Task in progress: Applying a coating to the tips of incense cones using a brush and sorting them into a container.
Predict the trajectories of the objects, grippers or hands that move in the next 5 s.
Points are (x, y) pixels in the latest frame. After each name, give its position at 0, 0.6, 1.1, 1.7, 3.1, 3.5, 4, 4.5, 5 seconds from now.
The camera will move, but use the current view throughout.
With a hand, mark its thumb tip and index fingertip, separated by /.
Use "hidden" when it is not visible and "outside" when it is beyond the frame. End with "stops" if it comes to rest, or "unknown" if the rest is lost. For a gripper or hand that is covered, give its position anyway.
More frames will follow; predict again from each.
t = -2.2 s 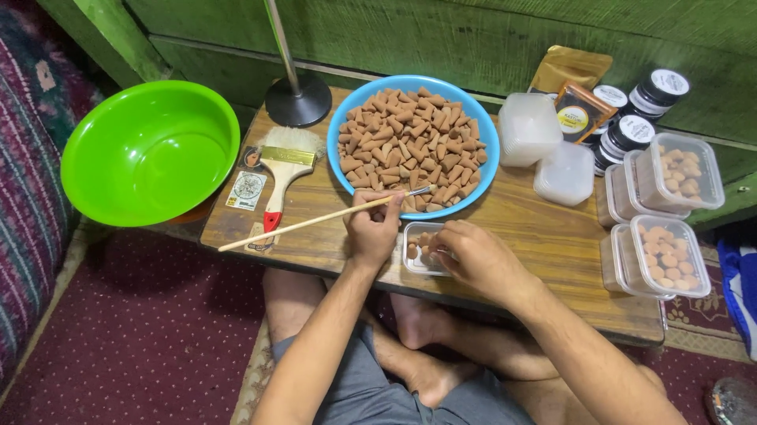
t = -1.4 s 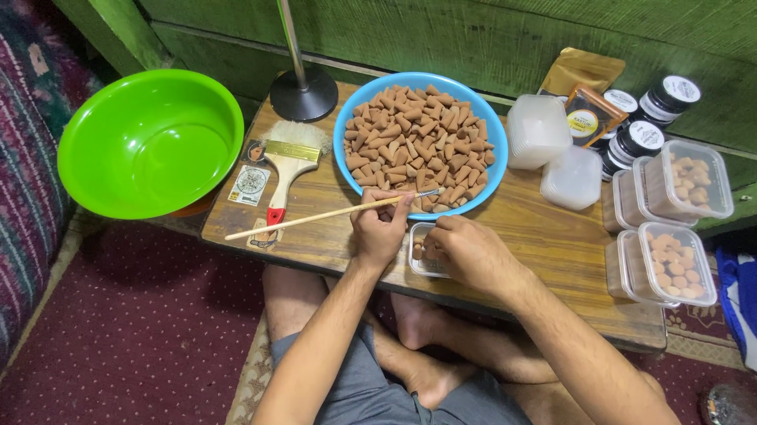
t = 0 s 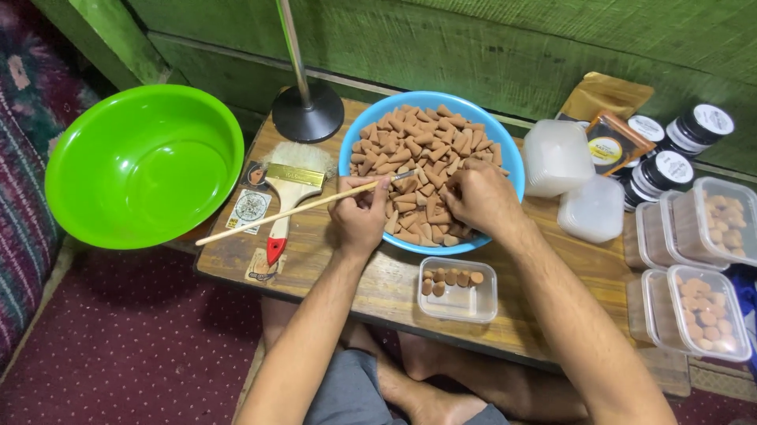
thin wooden paintbrush: (309, 207) (304, 206) (302, 207) (303, 214) (341, 194) (346, 192) (347, 192) (356, 190) (350, 193)
left hand: (389, 178)/(376, 184) (385, 177)/(373, 182) (383, 177)/(372, 183) (386, 181)/(372, 186) (422, 189)/(408, 192) (421, 189)/(408, 192) (421, 189)/(410, 191) (426, 191)/(414, 192) (419, 187)/(408, 190)
right hand: (451, 194)/(454, 188) (450, 196)/(440, 193) (447, 225)/(446, 217) (475, 206)/(477, 185) (483, 208)/(490, 187) (477, 208)/(487, 183) (480, 206)/(489, 184) stops

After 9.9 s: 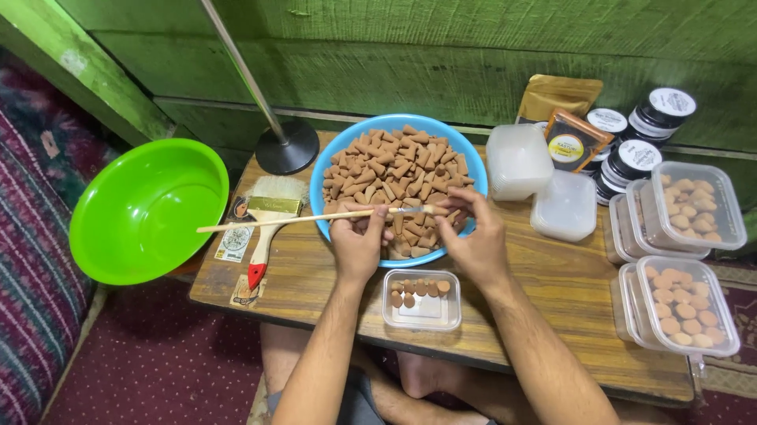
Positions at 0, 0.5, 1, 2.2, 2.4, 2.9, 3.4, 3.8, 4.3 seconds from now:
right hand: (439, 218)/(448, 189) (430, 221)/(442, 193) (423, 225)/(427, 204) (428, 223)/(428, 201) (440, 215)/(438, 201) (440, 213)/(437, 204) (443, 213)/(439, 204) (425, 225)/(425, 204) (417, 228)/(416, 210)

